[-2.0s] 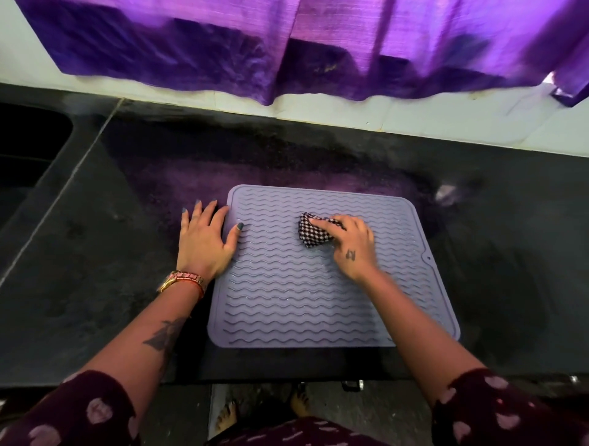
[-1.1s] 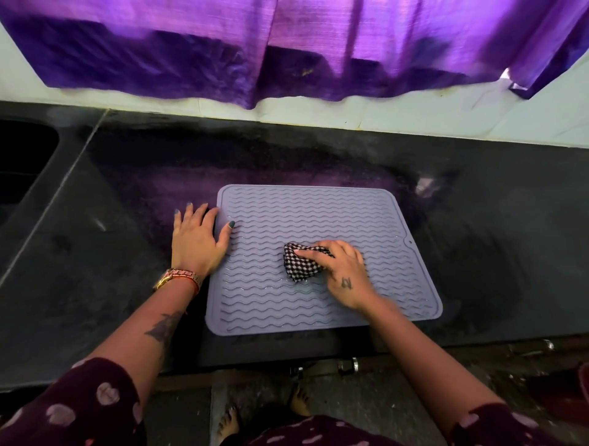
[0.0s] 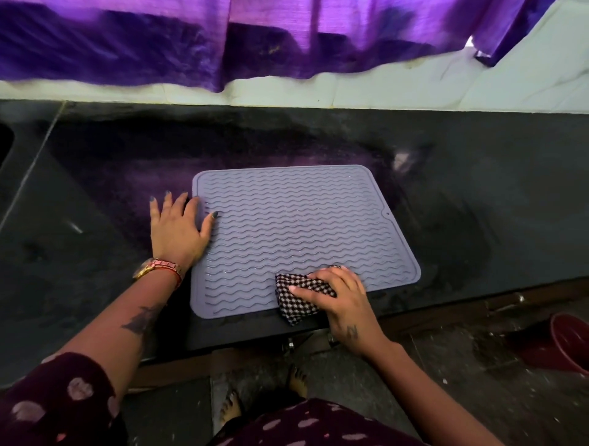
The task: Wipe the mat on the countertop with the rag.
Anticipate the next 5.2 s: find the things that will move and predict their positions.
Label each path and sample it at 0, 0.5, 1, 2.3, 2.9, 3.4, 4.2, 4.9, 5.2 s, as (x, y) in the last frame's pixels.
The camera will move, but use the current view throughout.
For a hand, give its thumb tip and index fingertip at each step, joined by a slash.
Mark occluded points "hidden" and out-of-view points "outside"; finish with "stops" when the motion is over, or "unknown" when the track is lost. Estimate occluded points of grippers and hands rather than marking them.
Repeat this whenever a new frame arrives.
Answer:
black and white checkered rag: (302, 296) (322, 293) (332, 254) (313, 193) (315, 173) (348, 165) (353, 201) (356, 224) (358, 229)
left hand: (212, 213)/(192, 200) (222, 221)/(223, 195) (256, 227)/(245, 201) (281, 204)/(260, 188) stops
right hand: (327, 300)/(295, 282) (351, 289)/(321, 272) (356, 260)/(332, 240) (336, 201)/(313, 183) (337, 172)/(313, 161) (368, 176)/(353, 156) (372, 217)/(358, 192) (379, 238)/(359, 216) (383, 243)/(361, 222)

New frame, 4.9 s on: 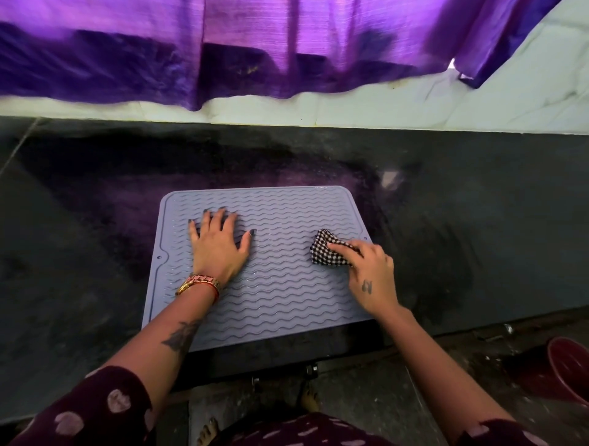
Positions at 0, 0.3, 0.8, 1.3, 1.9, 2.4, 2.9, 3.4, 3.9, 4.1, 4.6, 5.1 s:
black and white checkered rag: (330, 249) (333, 255) (350, 273) (347, 283) (306, 303) (389, 262) (368, 268) (369, 253) (405, 221) (423, 233) (351, 273) (343, 258)
right hand: (355, 265)/(333, 241) (358, 271)/(336, 247) (372, 298)/(352, 269) (368, 305)/(352, 274) (325, 328)/(309, 298) (392, 256)/(396, 251) (365, 280)/(376, 267) (374, 264)/(377, 244) (406, 223)/(399, 215) (432, 229)/(410, 221) (350, 272)/(365, 249) (343, 276)/(359, 264)

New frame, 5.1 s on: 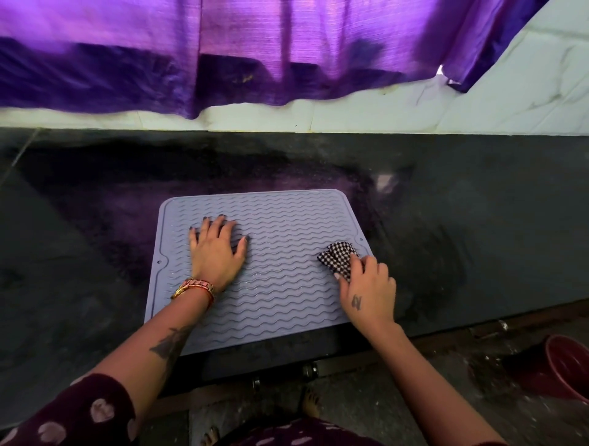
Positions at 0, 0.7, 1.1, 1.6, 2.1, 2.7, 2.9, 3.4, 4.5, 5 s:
black and white checkered rag: (340, 259) (336, 231) (329, 212) (327, 193) (272, 190) (229, 198) (183, 189) (178, 204) (318, 186) (174, 239)
left hand: (246, 235)/(233, 220) (156, 251)/(132, 240) (156, 250)/(134, 238) (152, 248)/(132, 227) (151, 247)/(135, 227) (151, 247)/(138, 228) (151, 247)/(138, 229) (152, 247)/(137, 231) (153, 248)/(136, 230) (145, 250)/(135, 231)
right hand: (340, 277)/(355, 264) (336, 246)/(345, 226) (326, 224)/(336, 206) (325, 200)/(332, 189) (268, 201)/(276, 188) (222, 217)/(226, 192) (180, 212)/(172, 175) (174, 232)/(163, 199) (310, 201)/(314, 179) (178, 258)/(164, 234)

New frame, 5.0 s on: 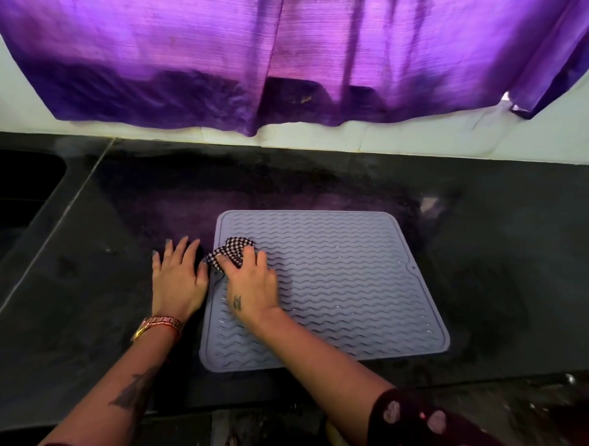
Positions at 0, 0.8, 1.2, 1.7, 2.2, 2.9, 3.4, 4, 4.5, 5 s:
black and white checkered rag: (232, 253) (338, 245) (396, 245) (243, 283) (271, 288) (424, 284) (218, 316) (305, 308) (424, 297) (410, 269)
left hand: (204, 261)/(194, 240) (212, 262)/(190, 245) (211, 261)/(190, 245) (197, 256)/(192, 239) (218, 263)/(192, 241) (217, 264)/(188, 244) (198, 255)/(193, 242) (214, 265)/(191, 248) stops
right hand: (234, 272)/(223, 247) (340, 258)/(333, 237) (397, 263)/(390, 242) (239, 304)/(236, 276) (269, 320)/(262, 295) (419, 307)/(419, 284) (215, 343)/(212, 312) (308, 338)/(297, 311) (423, 328)/(419, 301) (402, 268)/(417, 251)

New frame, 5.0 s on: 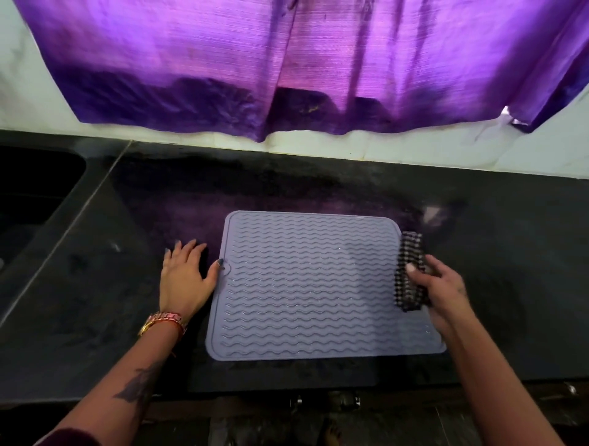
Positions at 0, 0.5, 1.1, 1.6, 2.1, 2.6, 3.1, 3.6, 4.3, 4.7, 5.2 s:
black and white checkered rag: (410, 271) (273, 226) (243, 219) (250, 228) (240, 249) (248, 264) (239, 285) (243, 312) (240, 352) (283, 357) (303, 344)
left hand: (220, 260)/(203, 245) (216, 259)/(203, 244) (217, 255)/(203, 243) (218, 256)/(204, 241) (215, 257)/(203, 242) (212, 253)/(203, 240) (212, 254)/(201, 242) (214, 254)/(202, 242) (218, 257)/(202, 244) (223, 260)/(203, 248) (263, 257)/(245, 235)
right hand: (402, 269)/(417, 254) (293, 227)/(274, 207) (260, 221)/(239, 207) (269, 230)/(243, 209) (260, 266)/(233, 235) (274, 273)/(239, 248) (267, 293)/(231, 267) (270, 334)/(232, 304) (268, 362)/(229, 341) (309, 368)/(275, 345) (330, 349)/(296, 328)

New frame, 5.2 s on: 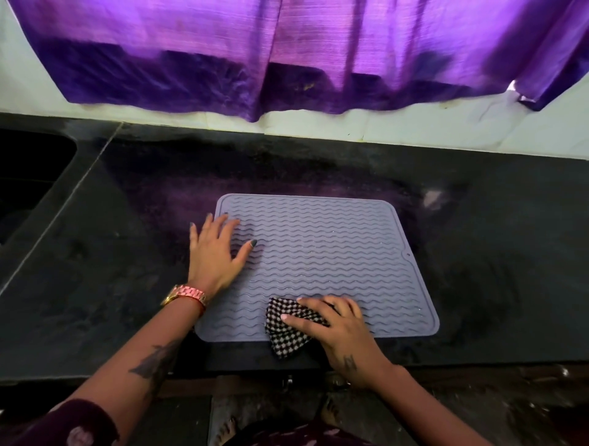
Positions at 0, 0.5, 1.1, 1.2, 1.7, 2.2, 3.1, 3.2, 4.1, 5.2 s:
black and white checkered rag: (292, 326) (294, 294) (289, 263) (289, 263) (291, 230) (291, 208) (329, 215) (330, 215) (310, 269) (346, 336)
left hand: (253, 239)/(236, 218) (272, 240)/(257, 213) (270, 238)/(256, 213) (270, 238)/(256, 213) (270, 237)/(256, 213) (272, 236)/(256, 213) (271, 236)/(256, 214) (272, 237)/(256, 214) (272, 238)/(256, 215) (276, 235)/(258, 216)
right hand: (320, 331)/(285, 310) (324, 294)/(291, 277) (312, 274)/(283, 258) (309, 266)/(282, 255) (314, 226)/(289, 218) (318, 220)/(296, 190) (353, 228)/(331, 206) (352, 221)/(331, 203) (340, 278)/(316, 257) (370, 343)/(351, 321)

